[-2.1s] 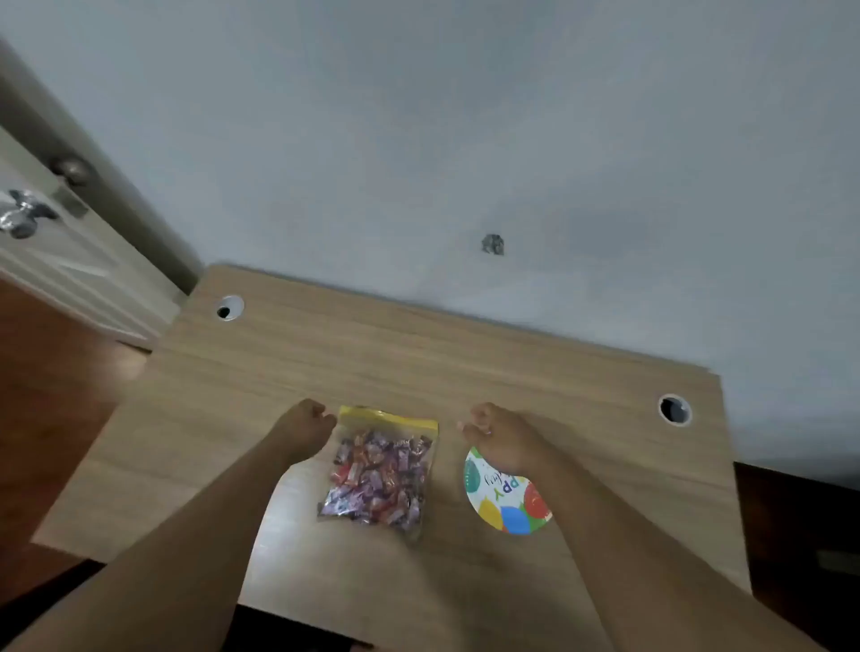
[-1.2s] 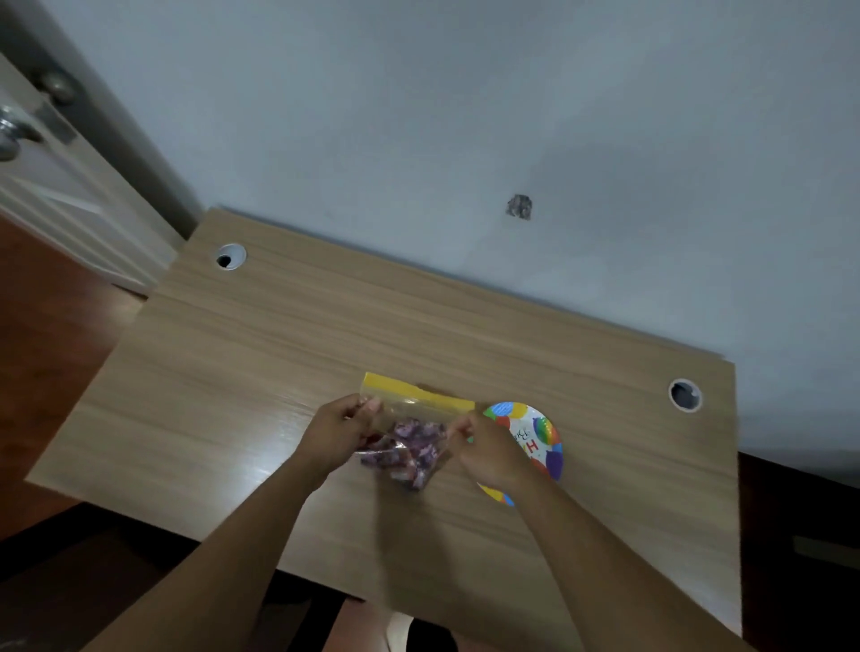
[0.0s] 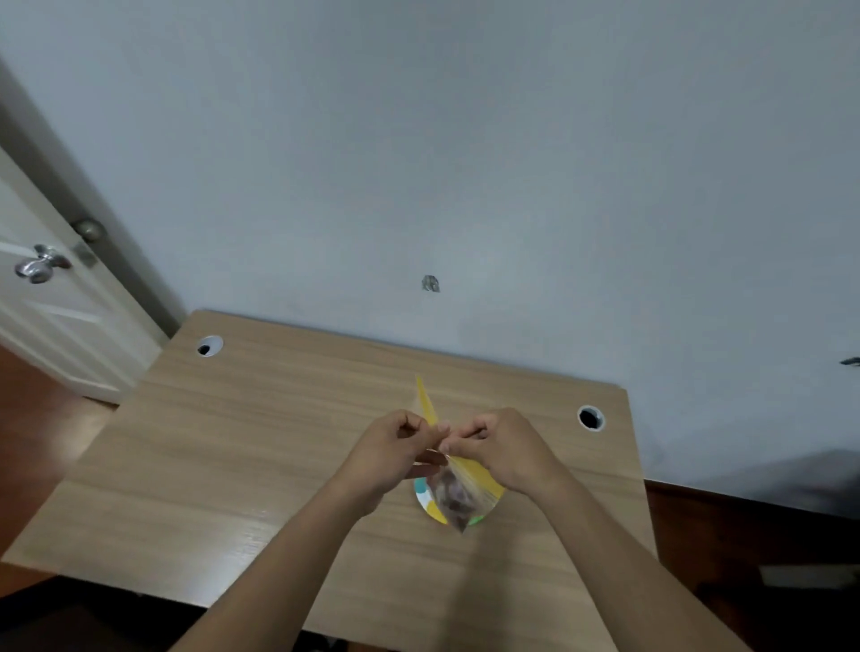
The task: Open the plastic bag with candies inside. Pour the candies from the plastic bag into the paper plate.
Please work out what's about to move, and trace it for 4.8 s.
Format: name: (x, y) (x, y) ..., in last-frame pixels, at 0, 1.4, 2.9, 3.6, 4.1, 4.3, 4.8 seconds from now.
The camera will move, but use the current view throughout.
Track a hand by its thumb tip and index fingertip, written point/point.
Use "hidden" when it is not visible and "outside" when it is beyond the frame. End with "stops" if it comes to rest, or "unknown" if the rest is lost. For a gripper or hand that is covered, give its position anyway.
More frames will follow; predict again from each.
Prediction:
clear zip bag with yellow seal: (453, 470) (448, 461) (474, 462) (467, 506) (465, 517) (463, 521) (459, 523)
pile of wrapped candies: (456, 497) (448, 455) (482, 499) (467, 527) (465, 524) (464, 526) (460, 516)
left hand: (447, 427)/(435, 437) (392, 442)/(398, 461) (434, 437)/(450, 460) (450, 487)/(440, 481) (445, 500)/(451, 497) (440, 508)/(451, 508) (443, 505)/(443, 509)
right hand: (442, 448)/(452, 449) (508, 444)/(511, 448) (550, 425)/(495, 448) (480, 486)/(474, 497) (473, 501)/(466, 510) (473, 508)/(463, 516) (472, 512)/(466, 512)

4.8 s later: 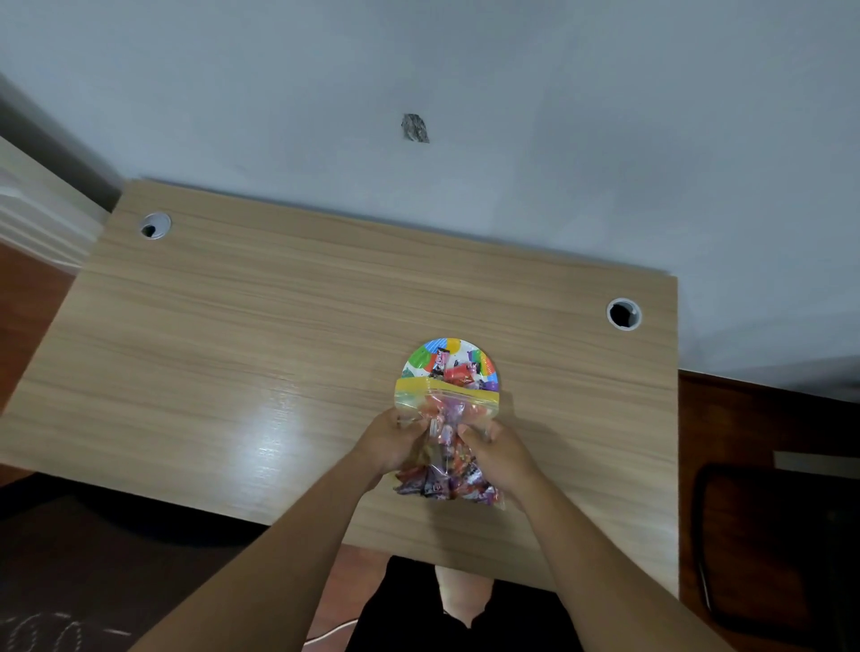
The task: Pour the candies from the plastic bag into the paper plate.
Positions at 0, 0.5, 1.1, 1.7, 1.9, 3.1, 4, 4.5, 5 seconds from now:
clear zip bag with yellow seal: (446, 440) (447, 442) (445, 444) (443, 442) (441, 441) (447, 423) (427, 415) (436, 433) (439, 435)
pile of wrapped candies: (447, 433) (452, 398) (455, 377) stops
left hand: (427, 421)/(428, 423) (422, 419)/(422, 420) (420, 413)/(419, 415) (420, 420)/(422, 431) (418, 423)/(418, 432) (392, 380)/(408, 385) (363, 344)/(403, 355) (430, 438)/(432, 436) (435, 438)/(434, 425)
right hand: (462, 428)/(456, 425) (463, 429)/(461, 420) (457, 438)/(456, 434) (454, 439)/(456, 433) (454, 435)/(456, 430) (482, 407)/(474, 408) (446, 428)/(431, 425) (450, 459)/(453, 456) (450, 451)/(456, 450)

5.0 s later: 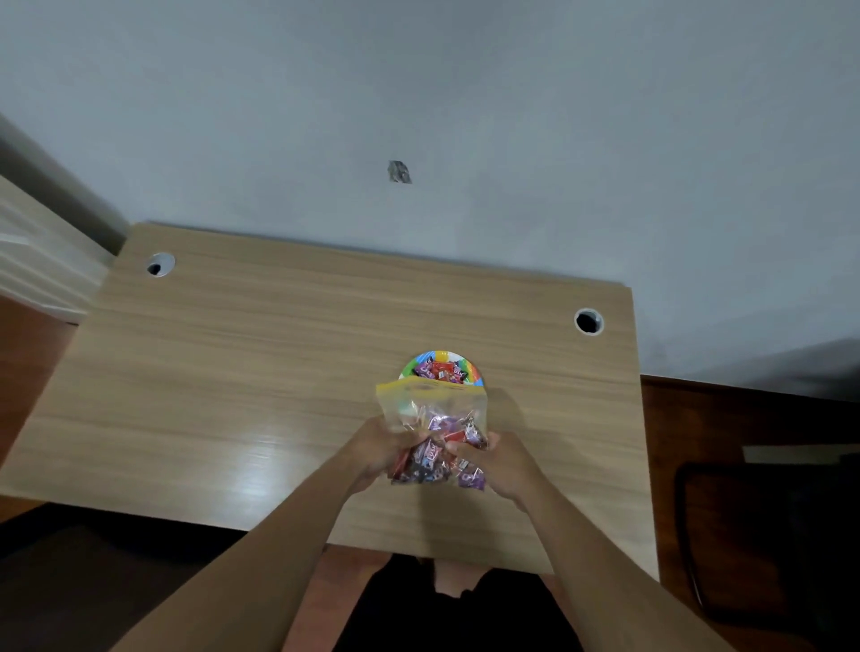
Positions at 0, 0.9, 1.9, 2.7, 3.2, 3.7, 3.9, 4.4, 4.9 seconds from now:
left hand: (432, 433)/(430, 424) (424, 442)/(415, 434) (424, 439)/(423, 441) (423, 444)/(422, 451) (430, 437)/(430, 438) (424, 421)/(432, 434) (423, 424)/(432, 431) (423, 422)/(423, 433) (427, 410)/(429, 413)
right hand: (447, 444)/(451, 445) (448, 425)/(445, 426) (462, 437)/(458, 457) (461, 446)/(456, 450) (458, 444)/(447, 439) (452, 419)/(451, 431) (455, 426)/(454, 434) (456, 430)/(448, 432) (465, 433)/(459, 429)

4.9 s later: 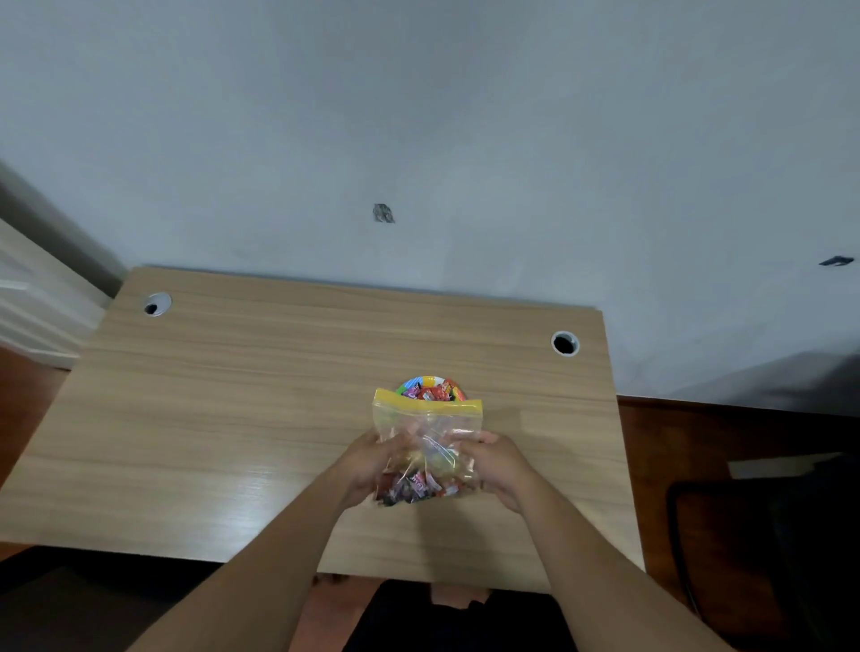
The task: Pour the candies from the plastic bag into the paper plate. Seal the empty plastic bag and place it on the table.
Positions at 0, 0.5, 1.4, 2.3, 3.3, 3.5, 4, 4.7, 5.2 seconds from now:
clear zip bag with yellow seal: (427, 445) (427, 333) (429, 254) (406, 238) (378, 253) (377, 264) (347, 329) (306, 422) (319, 400)
left hand: (415, 429)/(417, 432) (372, 301)/(381, 309) (396, 170)/(391, 183) (360, 148)/(362, 164) (298, 179)/(303, 191) (297, 196)/(302, 206) (274, 302)/(278, 310) (230, 394)/(231, 389) (323, 392)/(331, 390)
right hand: (452, 449)/(446, 447) (466, 351)/(457, 353) (399, 182)/(424, 195) (417, 183)/(434, 197) (437, 229)/(466, 244) (433, 239)/(470, 246) (393, 321)/(417, 320) (352, 405)/(358, 408) (465, 403)/(464, 404)

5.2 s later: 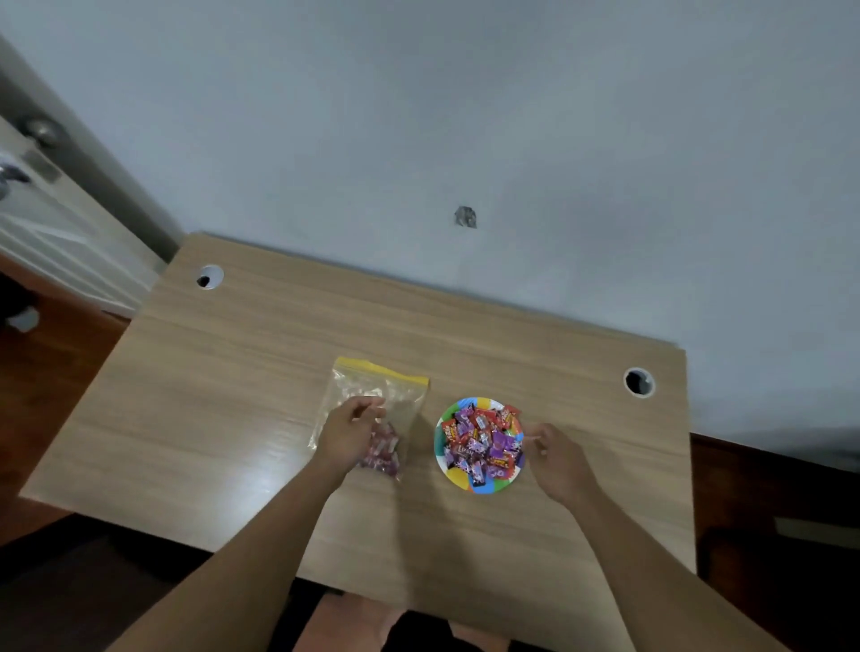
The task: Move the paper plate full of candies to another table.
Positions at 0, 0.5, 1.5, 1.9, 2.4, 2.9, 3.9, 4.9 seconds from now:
colorful paper plate: (481, 445) (481, 445) (489, 453) (535, 459) (652, 584) outside outside outside
pile of wrapped candies: (481, 444) (481, 444) (489, 451) (537, 458) (656, 586) outside outside hidden
left hand: (378, 409)/(385, 407) (427, 441)/(431, 439) (444, 449)/(448, 442) (483, 442)/(489, 438) (587, 536)/(604, 538) outside outside outside
right hand: (528, 442)/(525, 441) (520, 423)/(515, 405) (533, 456)/(532, 457) (587, 479)/(582, 479) (719, 637)/(717, 638) outside outside unknown

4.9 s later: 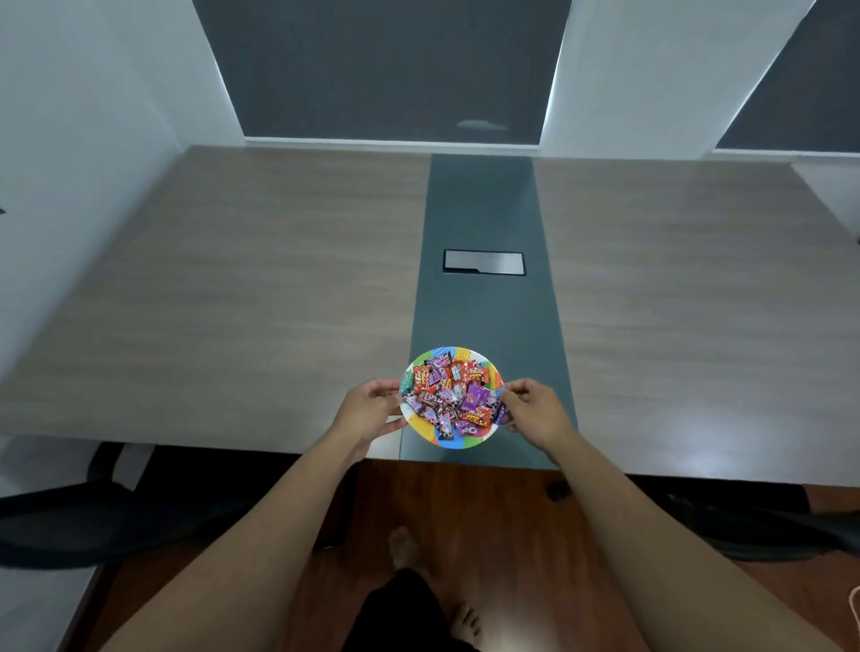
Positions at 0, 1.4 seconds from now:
colorful paper plate: (453, 397) (483, 261)
pile of wrapped candies: (453, 395) (483, 260)
left hand: (404, 396)/(405, 391) (452, 258)/(455, 255)
right hand: (503, 391)/(505, 396) (511, 262)/(511, 264)

